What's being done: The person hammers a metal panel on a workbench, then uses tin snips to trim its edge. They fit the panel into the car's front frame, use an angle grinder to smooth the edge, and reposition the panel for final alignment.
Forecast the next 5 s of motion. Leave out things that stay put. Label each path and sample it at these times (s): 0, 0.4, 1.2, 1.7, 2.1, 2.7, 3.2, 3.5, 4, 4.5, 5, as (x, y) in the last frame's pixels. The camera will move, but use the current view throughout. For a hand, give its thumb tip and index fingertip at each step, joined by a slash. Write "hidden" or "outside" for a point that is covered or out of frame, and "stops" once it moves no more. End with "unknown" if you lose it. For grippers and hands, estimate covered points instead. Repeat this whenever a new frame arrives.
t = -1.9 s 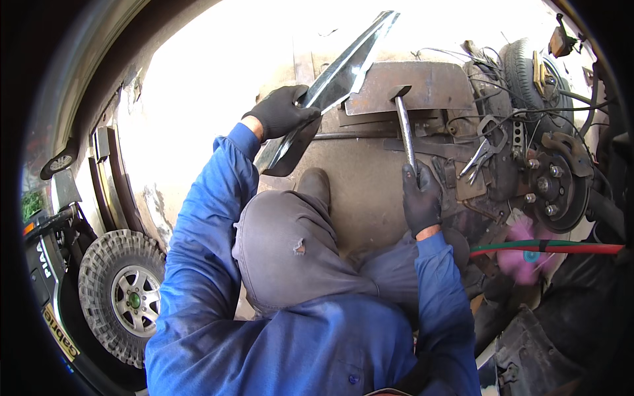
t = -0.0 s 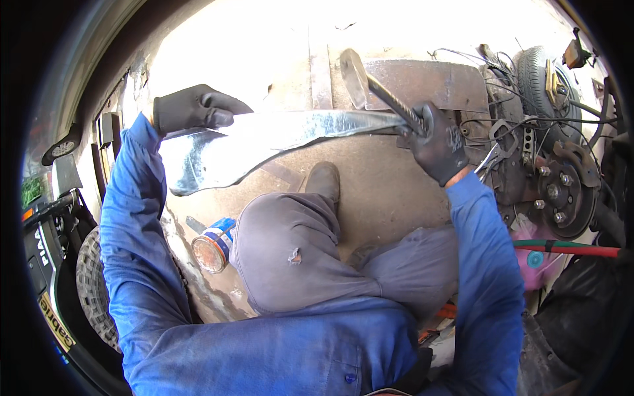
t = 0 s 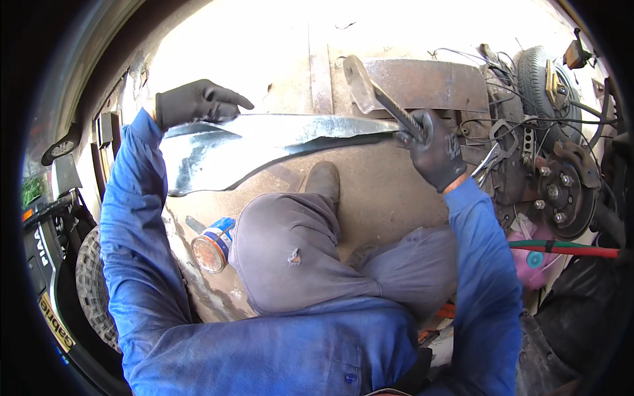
shiny bent sheet metal panel: (263, 139) (307, 109) (345, 84) (346, 78) (359, 79) (357, 79) (355, 81) (356, 85) (346, 76) (390, 54) (411, 55)
steel body hammer: (384, 101) (412, 121) (404, 107) (397, 86) (391, 69) (392, 72) (394, 76) (391, 98) (412, 98) (431, 107) (443, 112)
left hand: (233, 110)/(244, 101) (216, 50)/(239, 57) (336, 48)/(337, 49) (356, 36)/(350, 37) (345, 40)/(343, 39) (344, 41)/(342, 43) (337, 43)/(335, 43) (333, 47)/(331, 43) (342, 38)/(337, 35) (389, 51)/(389, 42) (402, 51)/(407, 47)
right hand: (403, 135)/(410, 123) (393, 154)/(403, 156) (378, 145)/(386, 147) (403, 132)/(413, 104) (402, 119)/(406, 91) (398, 107)/(403, 79) (401, 115)/(407, 85) (400, 138)/(406, 111) (417, 137)/(426, 111) (434, 142)/(443, 121) (446, 137)/(450, 128)

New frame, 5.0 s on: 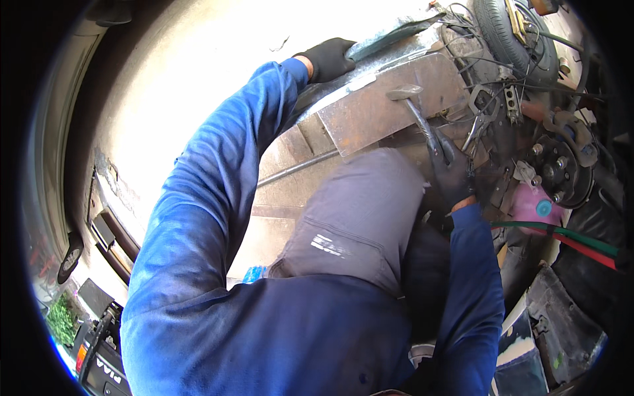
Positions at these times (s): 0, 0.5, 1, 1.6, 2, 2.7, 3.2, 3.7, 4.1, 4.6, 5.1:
shiny bent sheet metal panel: (365, 61) (380, 58) (428, 44) (422, 45) (424, 46) (431, 48) (432, 45) (424, 50) (415, 54) (418, 54) (424, 54)
steel body hammer: (419, 118) (415, 115) (462, 123) (484, 67) (467, 87) (459, 86) (448, 87) (436, 91) (440, 88) (439, 86) (416, 82)
left hand: (354, 63)/(356, 51) (368, 56)/(369, 46) (422, 40)/(422, 29) (416, 43)/(412, 33) (417, 43)/(413, 35) (423, 47)/(419, 41) (423, 47)/(421, 38) (403, 59)/(402, 44) (379, 61)/(365, 57) (384, 65)/(372, 61) (385, 63)/(374, 59)
right hand: (430, 147)/(431, 131) (431, 151)/(429, 147) (466, 160)/(463, 149) (477, 108)/(478, 93) (469, 117)/(474, 102) (458, 122)/(464, 106) (452, 121)/(458, 104) (440, 124)/(448, 106) (445, 122)/(453, 103) (438, 120)/(445, 99) (426, 129)/(433, 103)

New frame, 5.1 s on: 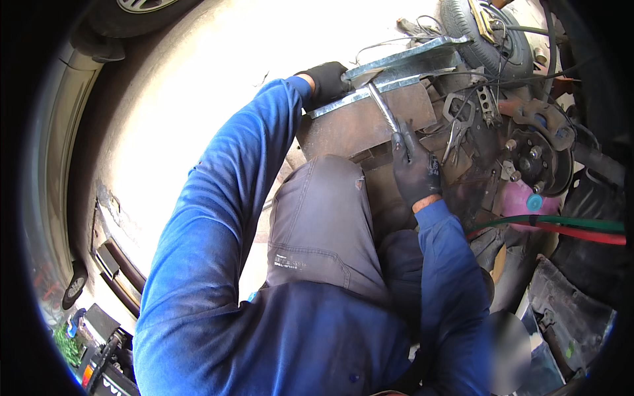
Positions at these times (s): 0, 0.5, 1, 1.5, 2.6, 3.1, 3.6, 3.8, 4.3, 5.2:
shiny bent sheet metal panel: (390, 73) (396, 71) (393, 77) (391, 74) (329, 28) (288, 61) (258, 92) (275, 93) (286, 105) (337, 77)
steel body hammer: (381, 103) (393, 104) (425, 79) (423, 97) (389, 131) (390, 128) (390, 124) (392, 124) (388, 116) (395, 130)
left hand: (354, 88)/(345, 85) (355, 86)/(345, 83) (358, 87)/(347, 84) (359, 89)/(346, 86) (281, 97)/(275, 97) (257, 155)/(258, 161) (244, 180)/(246, 189) (247, 175)/(242, 182) (244, 168)/(237, 170) (291, 111)/(284, 113)
right hand: (396, 145)/(401, 119) (406, 138)/(411, 117) (437, 125)/(443, 103) (428, 136)/(433, 117) (402, 152)/(420, 129) (382, 139)/(404, 109) (371, 115)/(387, 79) (388, 118)/(401, 87) (310, 121)/(296, 100) (393, 143)/(405, 117)

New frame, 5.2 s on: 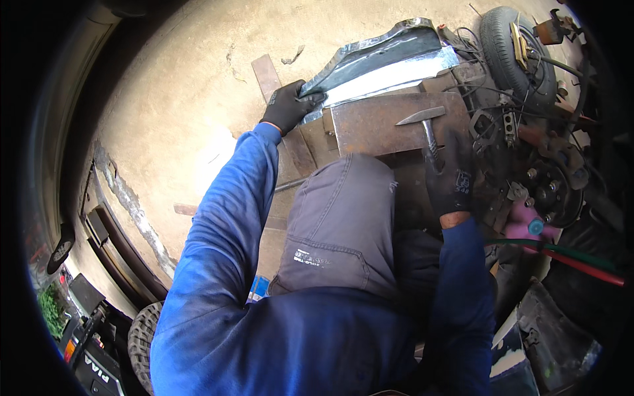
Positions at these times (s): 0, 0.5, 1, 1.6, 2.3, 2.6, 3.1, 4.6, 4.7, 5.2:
steel body hammer: (429, 137) (438, 134) (383, 109) (380, 118) (382, 110) (370, 113) (382, 103) (393, 117) (396, 104) (381, 129)
left hand: (325, 97)/(316, 97) (323, 98)/(312, 95) (326, 95)/(313, 94) (324, 94)/(311, 90) (333, 86)/(325, 82) (330, 86)/(328, 80) (334, 88)/(331, 83) (338, 83)/(331, 79) (337, 83)/(331, 80) (341, 85)/(337, 77)
right hand: (427, 150)/(442, 127) (429, 170)/(441, 148) (402, 146)/(400, 114) (395, 147)/(394, 118) (400, 143)/(397, 115) (393, 143)/(389, 109) (394, 137)/(390, 105) (409, 140)/(408, 112) (410, 139)/(414, 109) (393, 157)/(397, 130)

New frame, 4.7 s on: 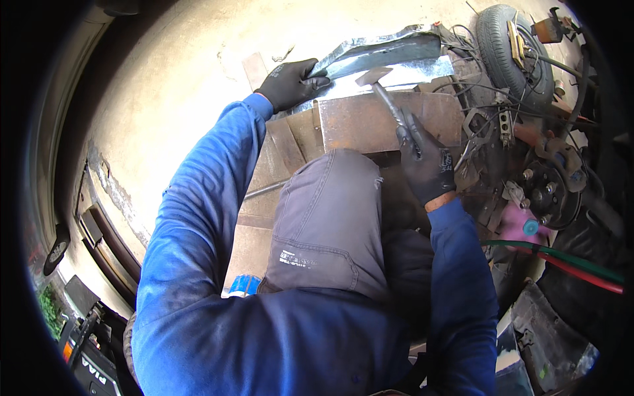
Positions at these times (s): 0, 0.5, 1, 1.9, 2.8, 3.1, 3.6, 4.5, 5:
shiny bent sheet metal panel: (371, 65) (363, 69) (345, 67) (345, 70) (341, 72) (345, 65) (351, 68) (341, 69) (343, 69)
steel body hammer: (387, 102) (373, 127) (389, 137) (374, 111) (369, 110) (368, 101) (358, 104) (407, 110) (391, 113)
left hand: (327, 81)/(321, 77) (332, 82)/(328, 74) (312, 81)/(310, 76) (306, 84)/(306, 75) (307, 82)/(308, 75) (309, 80)/(313, 72) (312, 81)/(314, 73) (305, 71)/(307, 64) (307, 70)/(310, 63)
right hand: (402, 138)/(406, 108) (384, 156)/(388, 129) (400, 169)/(405, 144) (394, 142)/(395, 111) (384, 136)/(388, 115) (383, 135)/(388, 110) (378, 136)/(382, 113) (418, 146)/(423, 128) (405, 143)/(410, 124)

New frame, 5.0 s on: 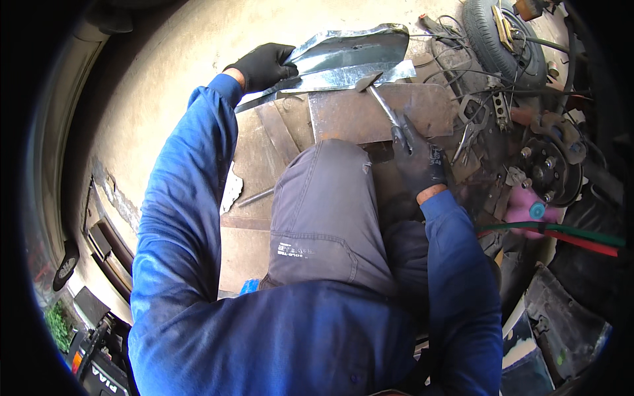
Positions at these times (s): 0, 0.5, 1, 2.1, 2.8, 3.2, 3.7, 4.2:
shiny bent sheet metal panel: (332, 67) (333, 68) (335, 63) (340, 63) (341, 49) (335, 29) (321, 63) (254, 298)
steel body hammer: (382, 104) (377, 105) (363, 99) (349, 106) (430, 151) (422, 143) (368, 194) (402, 324)
left hand: (297, 71)/(300, 64) (294, 76)/(297, 70) (300, 77)/(302, 69) (305, 79)/(305, 74) (297, 68)/(293, 66) (285, 59)/(287, 53) (259, 103)/(249, 127) (210, 357)/(231, 352)
right hand: (398, 132)/(402, 114) (394, 132)/(397, 111) (388, 131)/(389, 110) (370, 130)/(372, 106) (446, 193)/(444, 165) (432, 198)/(440, 153) (370, 234)/(371, 218) (400, 365)/(399, 344)

